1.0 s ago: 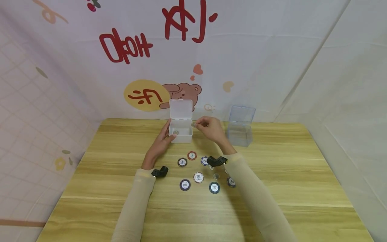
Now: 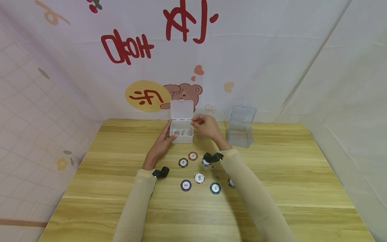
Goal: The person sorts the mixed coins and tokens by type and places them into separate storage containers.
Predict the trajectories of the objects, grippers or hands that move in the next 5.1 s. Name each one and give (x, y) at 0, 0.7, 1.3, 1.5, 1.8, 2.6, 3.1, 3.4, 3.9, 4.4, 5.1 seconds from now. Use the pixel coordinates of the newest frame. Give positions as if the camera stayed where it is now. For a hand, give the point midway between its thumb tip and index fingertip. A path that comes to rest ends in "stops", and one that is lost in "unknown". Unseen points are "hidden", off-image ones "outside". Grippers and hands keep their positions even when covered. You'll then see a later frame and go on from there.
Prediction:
right hand: (192, 122) (199, 123) (205, 129) (207, 133) (208, 138) (211, 153) (213, 163) (213, 166) (213, 167) (213, 167) (213, 163)

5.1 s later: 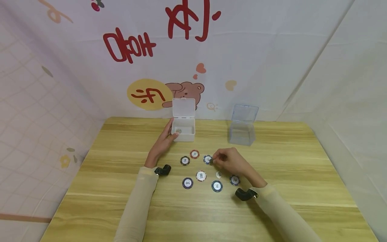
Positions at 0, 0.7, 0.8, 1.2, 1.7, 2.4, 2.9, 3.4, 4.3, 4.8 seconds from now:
silver coin: (212, 161) (205, 146) (204, 144) (201, 138) (196, 131) (193, 125) (190, 122) hidden hidden hidden
right hand: (214, 162) (208, 147) (207, 145) (203, 138) (198, 131) (194, 125) (192, 121) (195, 120) (205, 127) (214, 137)

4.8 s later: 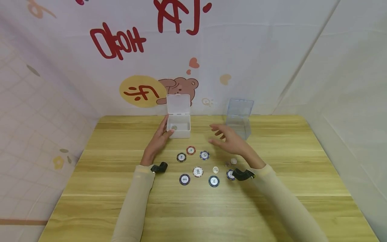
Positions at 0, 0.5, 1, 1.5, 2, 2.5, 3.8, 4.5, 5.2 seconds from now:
silver coin: (234, 161) (234, 161) (234, 161) (234, 161) (233, 161) (233, 161) (221, 147) (211, 138) (205, 128)
right hand: (210, 133) (219, 142) (227, 151) (233, 159) (234, 162) (233, 162) (224, 148) (213, 139) (208, 129)

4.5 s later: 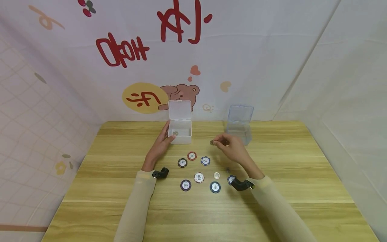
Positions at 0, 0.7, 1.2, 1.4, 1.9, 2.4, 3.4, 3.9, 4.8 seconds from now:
silver coin: (212, 143) (206, 133) (202, 127) (200, 125) (194, 122) (189, 121) (184, 132) stops
right hand: (214, 144) (209, 133) (204, 127) (202, 125) (196, 122) (191, 121) (197, 122) (204, 127) (213, 140)

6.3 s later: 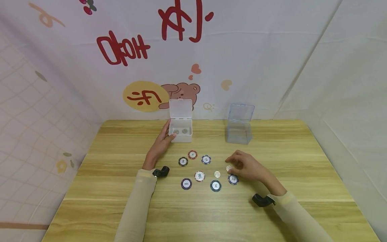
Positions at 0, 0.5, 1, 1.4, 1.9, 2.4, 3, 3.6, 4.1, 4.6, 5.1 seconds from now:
silver coin: (229, 168) (229, 168) (228, 167) (226, 165) (221, 157) (214, 150) (205, 141) (198, 134) (193, 127) (188, 123) hidden
right hand: (228, 168) (230, 169) (229, 169) (229, 167) (223, 159) (217, 152) (207, 142) (200, 135) (195, 128) (189, 124) (191, 123)

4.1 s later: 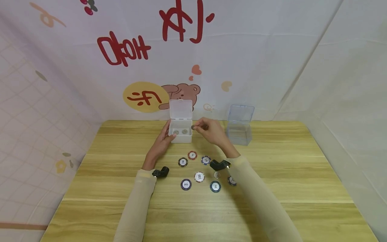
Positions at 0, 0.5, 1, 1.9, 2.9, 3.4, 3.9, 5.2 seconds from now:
right hand: (195, 128) (189, 124) (191, 124) (203, 132) (214, 149) (217, 159) (216, 170) (218, 175)

